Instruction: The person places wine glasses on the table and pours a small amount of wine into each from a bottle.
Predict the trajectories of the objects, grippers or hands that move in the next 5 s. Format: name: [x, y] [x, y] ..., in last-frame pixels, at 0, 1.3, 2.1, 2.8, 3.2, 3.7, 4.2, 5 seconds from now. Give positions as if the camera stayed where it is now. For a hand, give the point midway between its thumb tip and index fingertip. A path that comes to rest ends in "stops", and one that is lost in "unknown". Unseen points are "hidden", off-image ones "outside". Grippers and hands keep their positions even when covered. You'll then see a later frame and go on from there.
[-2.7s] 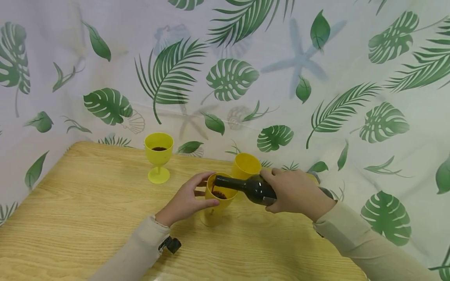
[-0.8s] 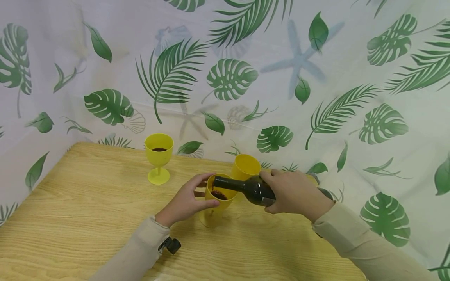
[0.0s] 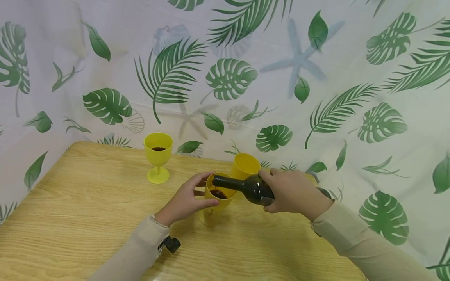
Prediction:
dark green wine bottle: [273, 192] [272, 193] [272, 192] [271, 193] [271, 193] [270, 195] [269, 199] [267, 202]

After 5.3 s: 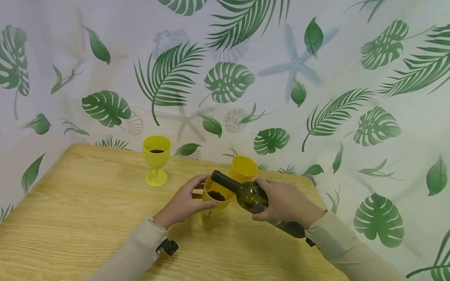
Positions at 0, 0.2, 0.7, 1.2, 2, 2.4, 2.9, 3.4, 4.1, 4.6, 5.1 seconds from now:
dark green wine bottle: [264, 204] [265, 205] [267, 207] [266, 207] [277, 196] [287, 188] [291, 185] stops
right hand: [257, 195] [257, 195] [261, 198] [260, 199] [275, 183] [288, 176] [293, 174] stops

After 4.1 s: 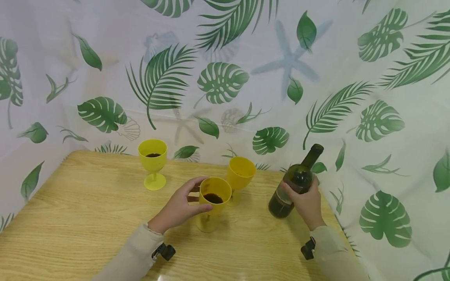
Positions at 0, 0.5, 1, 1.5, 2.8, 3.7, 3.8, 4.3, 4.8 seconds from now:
golden yellow plastic wine glass: [212, 205] [213, 205] [213, 205] [210, 188] [201, 171] stops
left hand: [219, 187] [220, 187] [220, 187] [216, 172] [208, 158] [219, 187] [222, 186] [238, 176] [243, 173]

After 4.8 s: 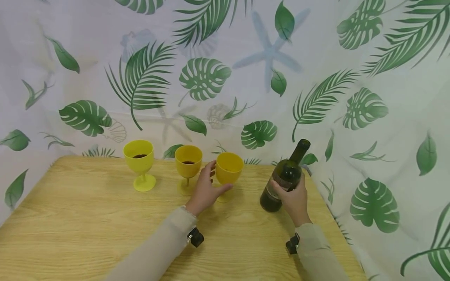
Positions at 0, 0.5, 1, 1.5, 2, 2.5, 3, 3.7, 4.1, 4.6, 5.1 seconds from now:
dark green wine bottle: [283, 180] [284, 180] [284, 180] [284, 180] [284, 180] [284, 181] [284, 182] [282, 183] [275, 188] [263, 194] [255, 195]
golden yellow plastic wine glass: [227, 176] [228, 177] [229, 179] [211, 190] [194, 196] [193, 203] stops
left hand: [231, 169] [233, 165] [235, 168] [218, 179] [200, 183] stops
right hand: [284, 171] [284, 172] [284, 171] [284, 171] [284, 172] [283, 172] [283, 172] [281, 174] [274, 178] [261, 185] [254, 190]

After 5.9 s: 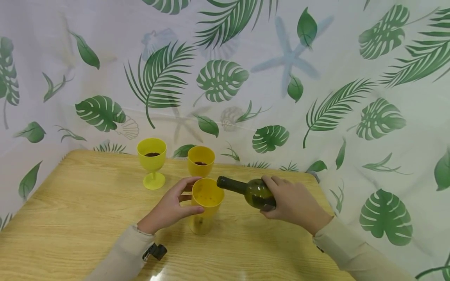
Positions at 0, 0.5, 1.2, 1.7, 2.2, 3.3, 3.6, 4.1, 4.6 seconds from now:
dark green wine bottle: [269, 196] [270, 193] [271, 190] [272, 187] [272, 186] stops
right hand: [266, 191] [266, 191] [267, 187] [268, 186] [267, 185] stops

